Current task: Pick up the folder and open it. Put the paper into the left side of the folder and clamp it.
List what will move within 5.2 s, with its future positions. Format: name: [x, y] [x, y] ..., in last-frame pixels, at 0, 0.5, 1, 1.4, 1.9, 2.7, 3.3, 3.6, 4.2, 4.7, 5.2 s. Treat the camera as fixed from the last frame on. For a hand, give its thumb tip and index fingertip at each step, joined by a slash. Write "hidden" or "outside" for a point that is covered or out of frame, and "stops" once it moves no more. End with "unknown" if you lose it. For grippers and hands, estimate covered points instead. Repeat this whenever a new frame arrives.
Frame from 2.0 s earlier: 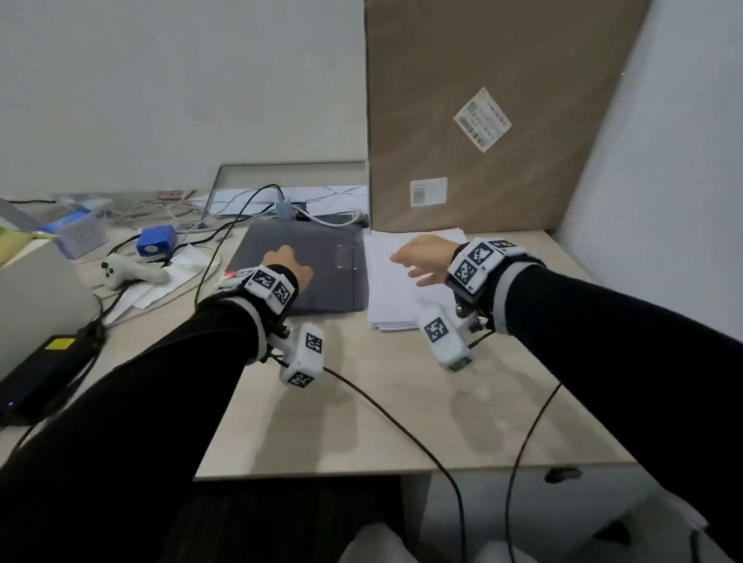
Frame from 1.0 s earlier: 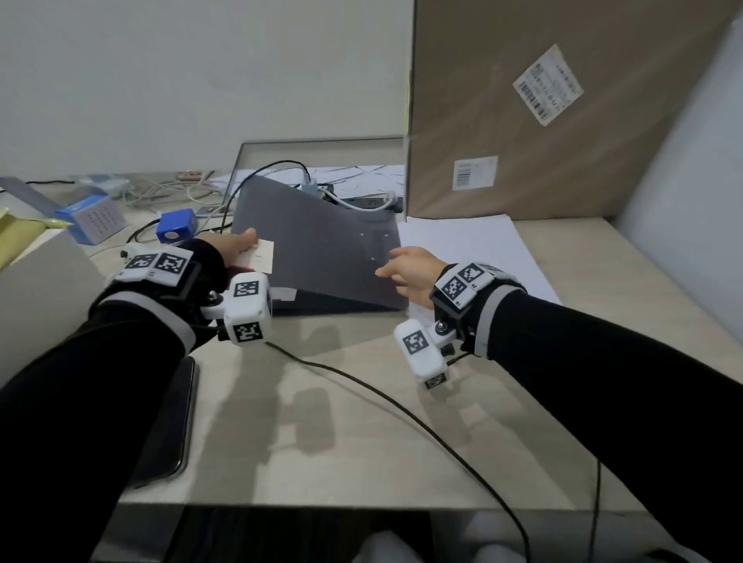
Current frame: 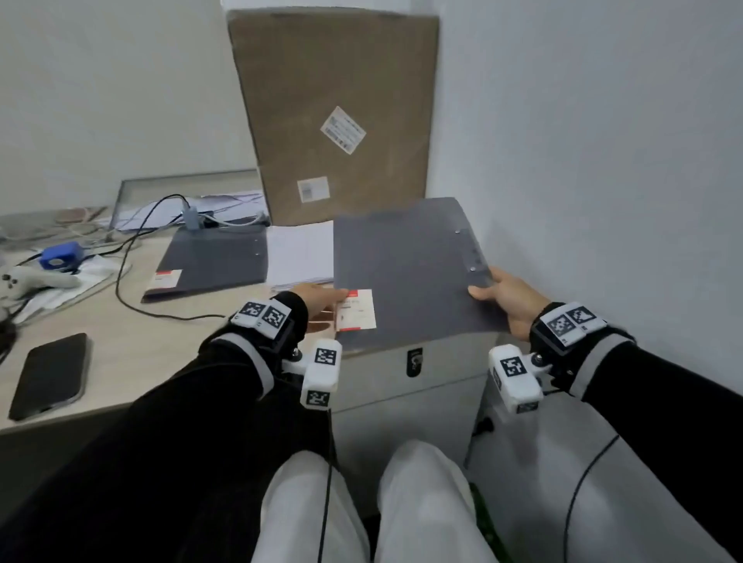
gray plastic clip folder: [409, 273] [435, 311] [449, 298] [388, 299] [364, 328] [399, 335] [397, 337] [398, 336] [387, 351] [402, 353] [399, 353]
left hand: [347, 293]/[344, 302] [378, 337]/[369, 315] [383, 326]/[379, 321] [289, 342]/[283, 339] [166, 340]/[173, 358] [269, 351]/[263, 318] [271, 366]/[271, 321] [280, 321]/[270, 322] [282, 291]/[284, 292] [405, 313]/[394, 287] [401, 313]/[395, 287]
right hand: [467, 292]/[459, 271] [492, 319]/[485, 313] [504, 233]/[483, 241] [388, 200]/[356, 208] [294, 350]/[310, 309] [343, 362]/[342, 319] [344, 359]/[343, 313] [343, 358]/[343, 312] [351, 326]/[357, 297] [416, 301]/[418, 274] [402, 293]/[402, 271]

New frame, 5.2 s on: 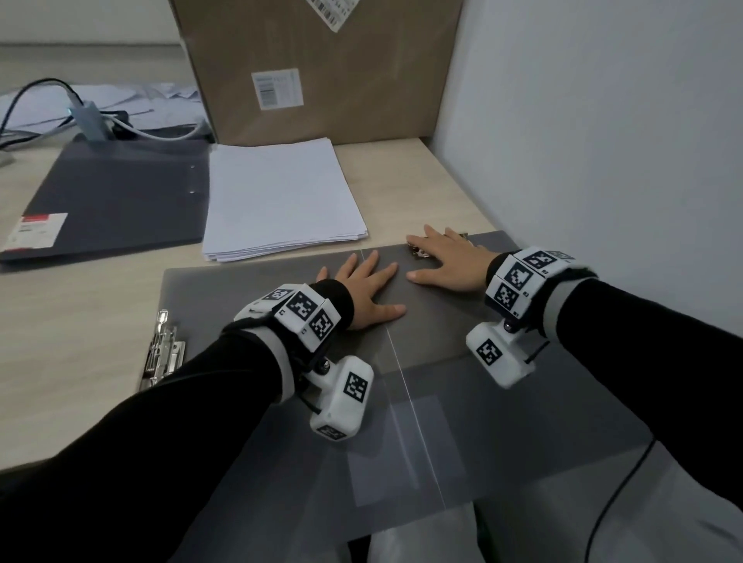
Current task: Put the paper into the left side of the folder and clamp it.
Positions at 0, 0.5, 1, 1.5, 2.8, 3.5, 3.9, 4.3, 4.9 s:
gray plastic clip folder: [397, 360] [400, 361] [399, 360] [393, 354] [393, 354] [393, 354] [393, 354] [393, 354] [431, 330]
sheaf of white paper: [280, 195] [280, 195] [280, 195] [280, 195] [281, 191] [274, 155] [292, 99] [291, 167] [287, 344]
left hand: [406, 308]/[396, 262] [405, 307]/[396, 262] [405, 306]/[395, 261] [265, 213]/[255, 198] [234, 196]/[229, 200] [199, 184]/[213, 178] [200, 203]/[201, 174] [245, 245]/[245, 238] [168, 324]/[168, 304]
right hand: [406, 274]/[407, 236] [455, 206]/[453, 213] [491, 245]/[499, 226] [390, 218]/[390, 215] [314, 217]/[342, 208] [323, 187]/[338, 199] [365, 168]/[349, 144] [347, 242]/[350, 235] [356, 360]/[367, 345]

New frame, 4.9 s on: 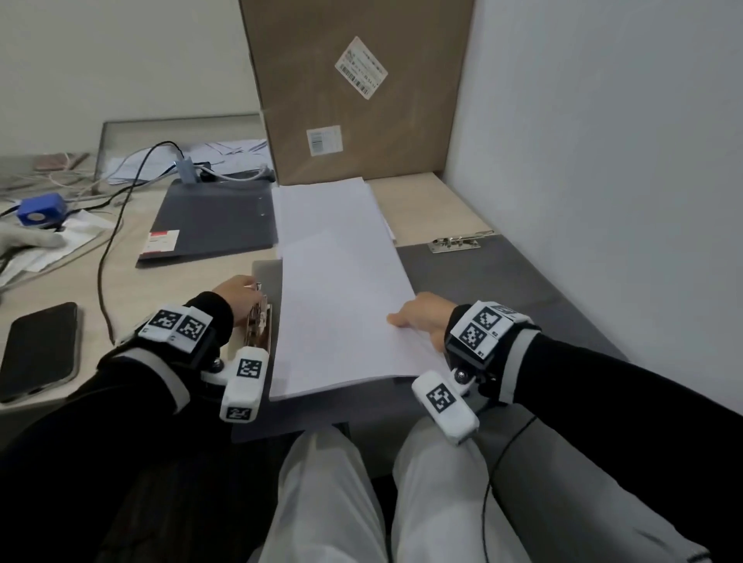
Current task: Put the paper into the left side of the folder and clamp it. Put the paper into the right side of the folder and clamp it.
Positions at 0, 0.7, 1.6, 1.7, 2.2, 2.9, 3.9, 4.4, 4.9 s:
gray plastic clip folder: [447, 302] [436, 307] [415, 326] [415, 326] [415, 326] [400, 320] [408, 326] [419, 303] [419, 303]
sheaf of white paper: [342, 308] [335, 324] [332, 329] [330, 331] [335, 336] [331, 339] [328, 337] [341, 345] [341, 345]
left hand: [259, 296]/[254, 287] [260, 309]/[255, 285] [286, 333]/[282, 301] [287, 333]/[282, 300] [287, 335]/[282, 300] [252, 274]/[260, 270] [262, 357]/[256, 304] [273, 248]/[269, 243] [296, 238]/[283, 235]
right hand: [393, 316]/[400, 311] [386, 326]/[400, 324] [370, 335]/[378, 327] [373, 335]/[381, 327] [342, 338]/[360, 272] [310, 367]/[316, 296] [307, 350]/[316, 297] [386, 234]/[396, 231] [368, 230]/[376, 227]

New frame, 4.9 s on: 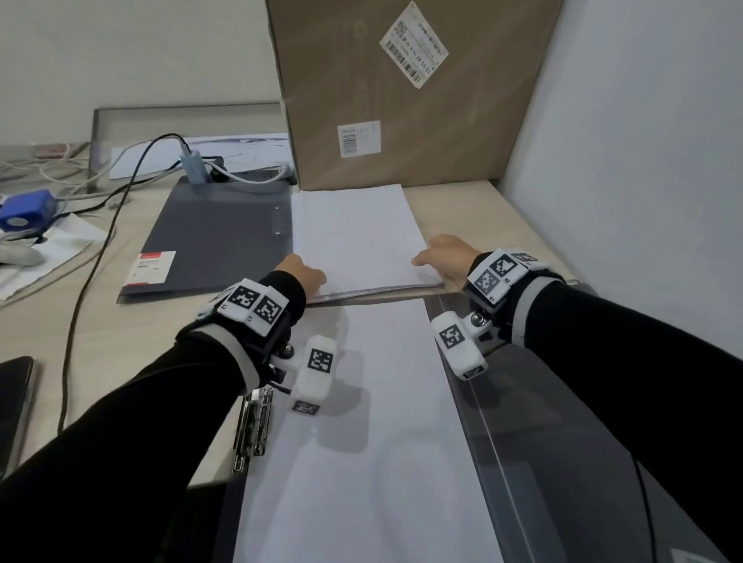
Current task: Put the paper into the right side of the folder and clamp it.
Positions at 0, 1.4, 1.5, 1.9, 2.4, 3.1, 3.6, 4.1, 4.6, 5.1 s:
sheaf of white paper: [360, 238] [379, 191] [386, 199] [368, 243] [365, 239] [361, 242] [388, 218] [598, 414] [610, 465] [586, 462]
left hand: [316, 275]/[300, 266] [289, 272]/[289, 250] [291, 286]/[292, 266] [310, 277]/[308, 244] [310, 268]/[307, 247] [310, 285]/[312, 265] [334, 251]/[336, 250] [477, 358]/[466, 329] [474, 402]/[466, 346] [488, 378]/[475, 401]
right hand: [409, 266]/[418, 259] [442, 220]/[437, 213] [452, 219]/[439, 202] [432, 307]/[425, 284] [409, 300]/[420, 264] [403, 288]/[407, 268] [447, 267]/[446, 250] [670, 433]/[665, 419] [698, 474]/[676, 485] [662, 487]/[641, 471]

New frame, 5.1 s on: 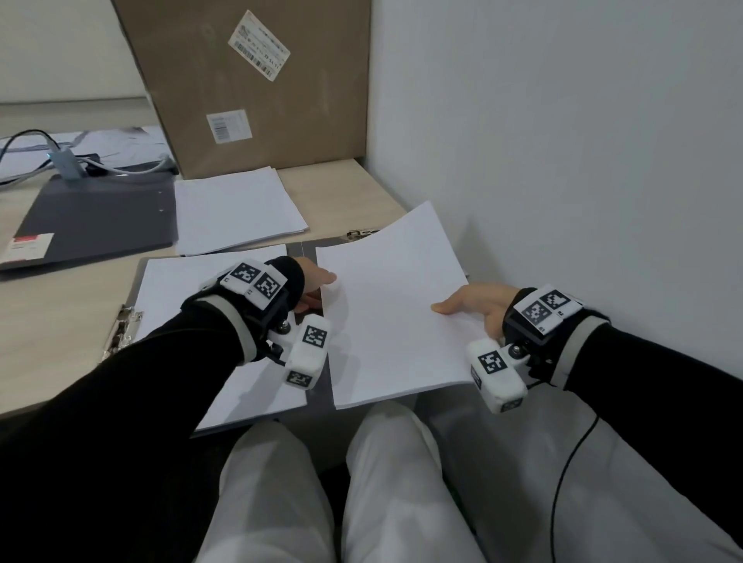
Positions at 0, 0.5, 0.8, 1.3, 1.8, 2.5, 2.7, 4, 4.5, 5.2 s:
sheaf of white paper: [395, 311] [396, 321] [396, 319] [392, 309] [393, 306] [391, 308] [390, 307] [396, 316] [397, 327] [391, 321]
left hand: [333, 276]/[325, 294] [324, 302]/[325, 306] [319, 275]/[316, 279] [313, 282]/[300, 259] [322, 281]/[314, 276] [336, 287]/[319, 261] [337, 284]/[317, 267] [336, 282]/[317, 266] [390, 222]/[397, 212] [341, 222]/[345, 219]
right hand: [438, 313]/[439, 317] [440, 297]/[444, 304] [455, 303]/[457, 302] [449, 292]/[452, 291] [446, 284]/[451, 282] [441, 278]/[450, 275] [441, 279]/[449, 276] [378, 278]/[398, 239] stops

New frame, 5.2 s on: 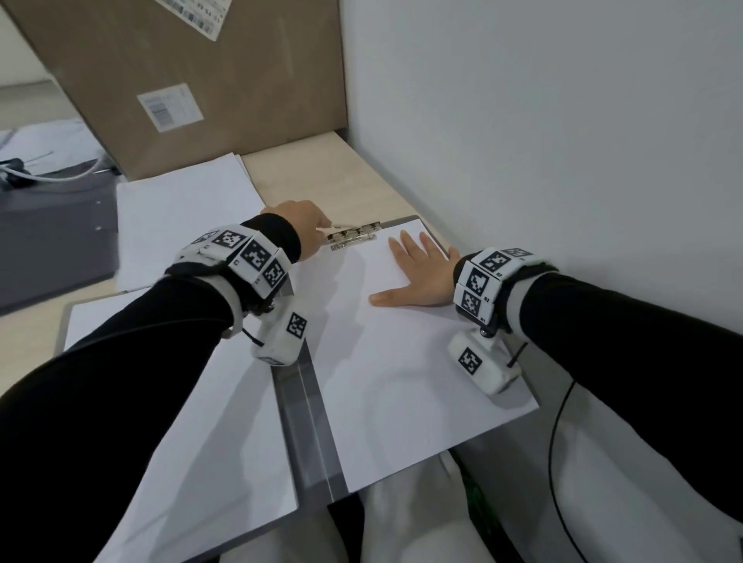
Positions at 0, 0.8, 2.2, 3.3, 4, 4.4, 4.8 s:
gray plastic clip folder: [296, 371] [304, 356] [336, 298] [268, 272] [365, 254] [364, 195] [335, 180]
sheaf of white paper: [192, 412] [192, 412] [227, 326] [140, 241] hidden hidden hidden
sheaf of white paper: [395, 348] [403, 338] [440, 260] [374, 219] hidden hidden hidden
left hand: [319, 228]/[325, 220] [307, 263]/[316, 235] [196, 330]/[184, 294] [86, 194]/[118, 142] [339, 274]/[328, 266] [285, 265]/[298, 289] [281, 213]/[286, 220]
right hand: [371, 300]/[391, 239] [385, 257]/[394, 231] [524, 298]/[525, 253] [442, 231]/[453, 179] [425, 270]/[408, 246] [440, 189]/[424, 164] [407, 171]/[399, 161]

